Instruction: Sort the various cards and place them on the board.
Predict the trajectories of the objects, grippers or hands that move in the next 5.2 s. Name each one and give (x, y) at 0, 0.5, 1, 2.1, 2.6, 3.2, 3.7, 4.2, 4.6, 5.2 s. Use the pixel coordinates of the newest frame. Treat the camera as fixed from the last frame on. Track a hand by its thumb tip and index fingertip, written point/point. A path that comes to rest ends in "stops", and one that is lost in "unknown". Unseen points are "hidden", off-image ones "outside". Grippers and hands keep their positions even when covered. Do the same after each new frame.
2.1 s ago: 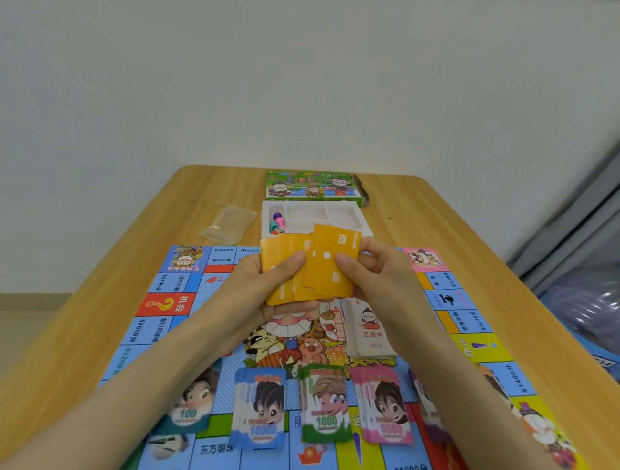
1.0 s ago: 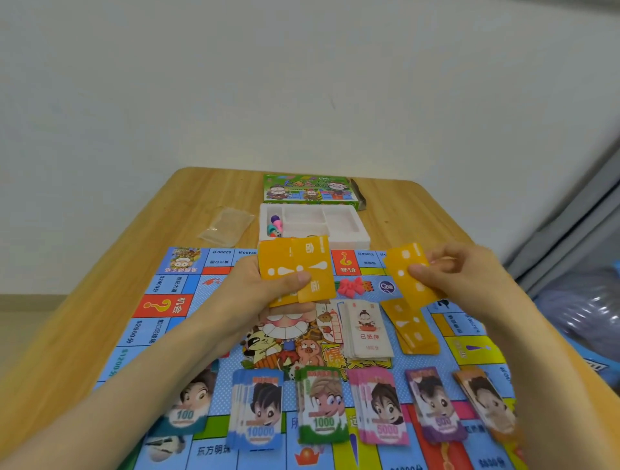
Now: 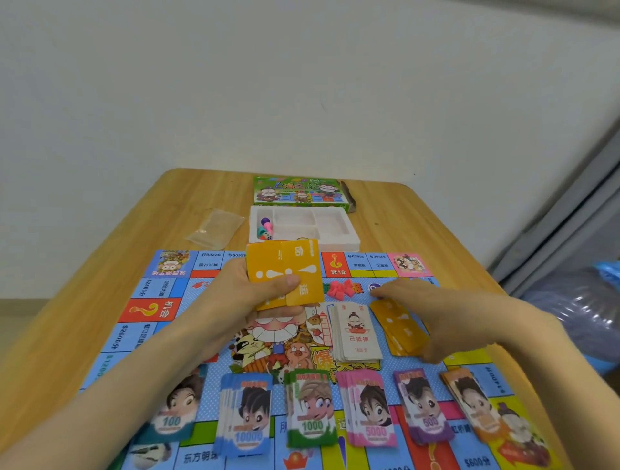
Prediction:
stack of game cards: (283, 273) (281, 272) (284, 274) (283, 283) (286, 291) stops
yellow fate cards: hidden hidden hidden (324, 283) (327, 285) (416, 314) (408, 321) (402, 325) (400, 325) hidden
left hand: (299, 279)/(305, 261) (299, 278)/(302, 261) (300, 283)/(305, 264) (307, 292)/(315, 268) (316, 303)/(324, 285) (310, 297)/(318, 293) (310, 297)/(318, 293) (310, 297)/(318, 293) (311, 298)/(316, 296) (316, 306)/(321, 288)
right hand: (417, 358)/(366, 290) (420, 355)/(365, 318) (386, 315)/(366, 284) (322, 271)/(324, 255) (323, 271)/(333, 254) (397, 302)/(392, 289) (388, 311)/(395, 297) (373, 318)/(391, 288) (403, 342)/(372, 284) (309, 277)/(314, 265)

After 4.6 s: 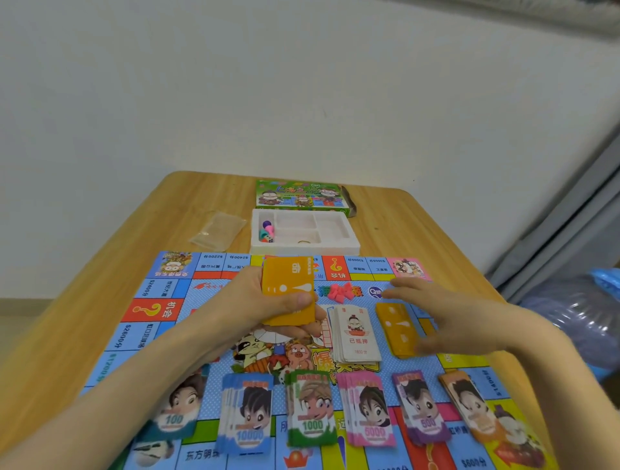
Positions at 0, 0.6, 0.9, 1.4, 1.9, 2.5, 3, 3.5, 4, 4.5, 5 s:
yellow fate cards: (291, 289) (296, 292) (315, 288) (337, 283) (407, 318) (404, 333) (404, 333) (404, 333) hidden hidden hidden
yellow fate cards: hidden hidden hidden hidden (305, 289) (308, 291) (323, 293) (407, 279) (403, 328) (401, 333) (403, 335)
yellow fate cards: hidden hidden hidden hidden hidden hidden hidden (307, 288) (306, 288) (307, 290) (319, 299)
left hand: (313, 301)/(318, 299) (319, 308)/(323, 291) (312, 280)/(322, 277) (311, 289)/(324, 271) (312, 293)/(324, 275) (315, 298)/(325, 280) (314, 293)/(326, 287) (310, 294)/(327, 281) (311, 293)/(326, 282) (312, 296)/(327, 284) (321, 311)/(329, 289)
right hand: (403, 346)/(372, 288) (312, 280)/(316, 268) (317, 278)/(322, 276) (336, 273)/(337, 249) (395, 312)/(393, 289) (375, 285)/(382, 282) (319, 293)/(320, 258) (407, 250)/(393, 249) (389, 294)/(394, 300) (388, 298)/(395, 301) (317, 296)/(320, 296)

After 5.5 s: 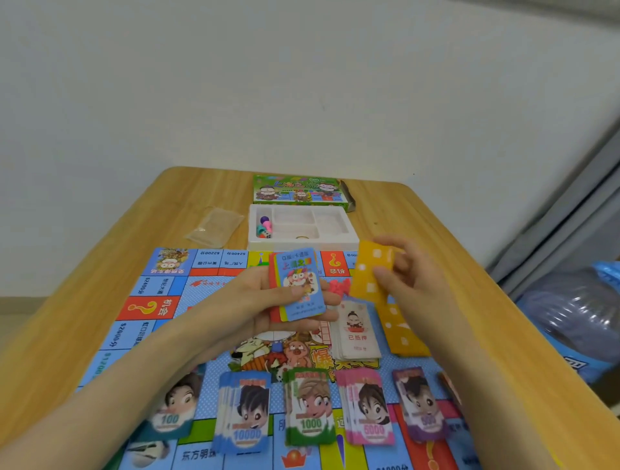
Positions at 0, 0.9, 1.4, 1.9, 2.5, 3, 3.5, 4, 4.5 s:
stack of game cards: (293, 286) (289, 286) (265, 273) (235, 253) (227, 248) (232, 250) (247, 266) (250, 266) (235, 256)
yellow fate cards: (372, 272) (402, 329) stops
blue cartoon card: (300, 284) (303, 285) (286, 274) (289, 279) (276, 329) (274, 331) (275, 332) (275, 332) hidden
yellow-bordered picture card: hidden (276, 284) (256, 270) (234, 250) (225, 246) (230, 248) (258, 262) (285, 265) (275, 332)
red chance card: hidden hidden hidden hidden hidden hidden hidden (253, 266) (238, 256)
left hand: (310, 294)/(329, 282) (309, 294)/(329, 278) (295, 287)/(305, 262) (252, 236)/(264, 246) (243, 229)/(255, 241) (248, 232)/(260, 244) (281, 255)/(283, 255) (267, 233)/(273, 266) (239, 218)/(259, 253)
right hand: (372, 265)/(369, 244) (386, 308)/(392, 302) (293, 256)/(297, 253) (291, 262)/(290, 256) (266, 310)/(278, 298) (267, 312)/(280, 300) (288, 239)/(286, 250) (298, 245)/(302, 245) (270, 305)/(270, 302)

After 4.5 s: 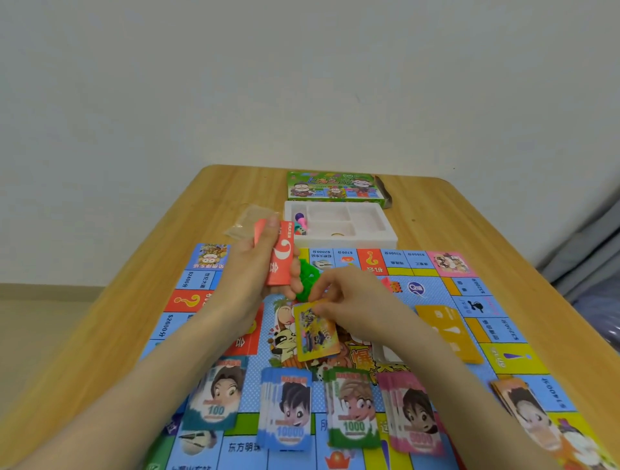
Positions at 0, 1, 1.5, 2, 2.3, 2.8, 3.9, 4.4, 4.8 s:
stack of game cards: (275, 253) (258, 263) (240, 269) (234, 254) (197, 236) (207, 240) (232, 258) (206, 248) (203, 247)
yellow-bordered picture card: (316, 330) (293, 341) stops
red chance card: (279, 253) (264, 259) (257, 266) (273, 254) (240, 310) (236, 324) (224, 331) stops
red chance card: hidden hidden hidden hidden (207, 232) (221, 236) (273, 258) (249, 280) (240, 302)
red chance card: hidden hidden hidden hidden hidden hidden (243, 254) (225, 245) (223, 243)
left hand: (279, 214)/(298, 250) (269, 257)/(288, 247) (261, 263)/(271, 253) (246, 244)/(258, 237) (206, 221)/(213, 219) (217, 224)/(220, 220) (245, 243)/(261, 242) (226, 234)/(231, 235) (221, 231)/(226, 235)
right hand: (308, 303)/(308, 300) (319, 250)/(314, 261) (265, 252)/(274, 256) (283, 244)/(292, 233) (243, 297)/(250, 279) (234, 306)/(249, 283) (275, 254)/(276, 219) (253, 265)/(255, 246) (240, 290)/(241, 267)

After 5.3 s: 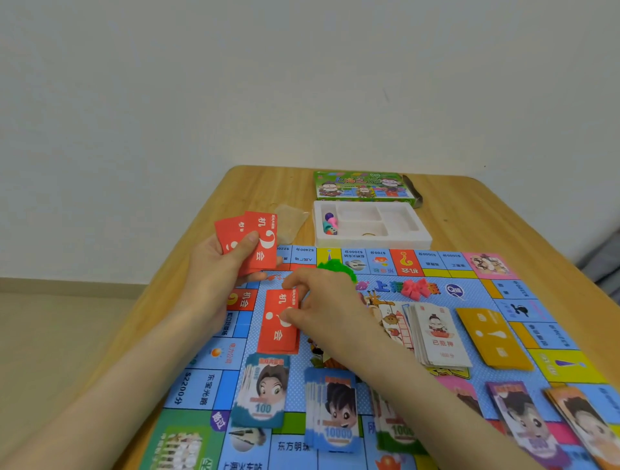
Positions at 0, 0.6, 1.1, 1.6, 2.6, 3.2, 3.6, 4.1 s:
stack of game cards: (239, 243) (266, 261) (277, 258) (252, 247) (297, 259) (300, 254) stops
red chance card: (260, 241) (294, 261) (314, 262) (285, 311) (280, 328) stops
left hand: (257, 227)/(259, 231) (290, 253)/(294, 246) (284, 248)/(298, 243) (264, 233)/(272, 234) (294, 253)/(311, 244) (288, 248)/(308, 239) (289, 248)/(302, 238) (282, 241)/(304, 238)
right hand: (278, 302)/(279, 276) (290, 258)/(301, 229) (317, 245)/(312, 233) (287, 279)/(289, 276) (311, 242)/(313, 243) (314, 241)/(318, 241) (316, 240)/(321, 240) (318, 239)/(325, 239)

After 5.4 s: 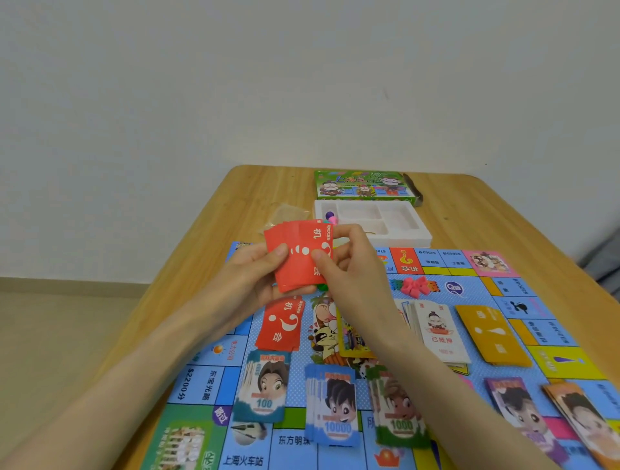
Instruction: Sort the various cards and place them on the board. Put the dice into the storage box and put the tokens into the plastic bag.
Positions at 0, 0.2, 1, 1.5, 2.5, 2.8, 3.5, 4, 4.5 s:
stack of game cards: (299, 255) (295, 254) (289, 268) (294, 260) (284, 314) (283, 314) (282, 319) stops
left hand: (292, 248)/(315, 244) (292, 247)/(318, 247) (291, 234)/(325, 246) (295, 246)/(318, 246) (286, 269)/(292, 266) (287, 328)/(304, 274) (269, 346)/(298, 270) (275, 346)/(300, 272) (287, 324)/(301, 272)
right hand: (313, 245)/(320, 236) (296, 249)/(308, 240) (276, 295)/(280, 220) (273, 290)/(285, 223) (257, 336)/(269, 265) (262, 338)/(265, 264) (281, 347)/(275, 277) (278, 346)/(272, 278) (362, 209)/(347, 211)

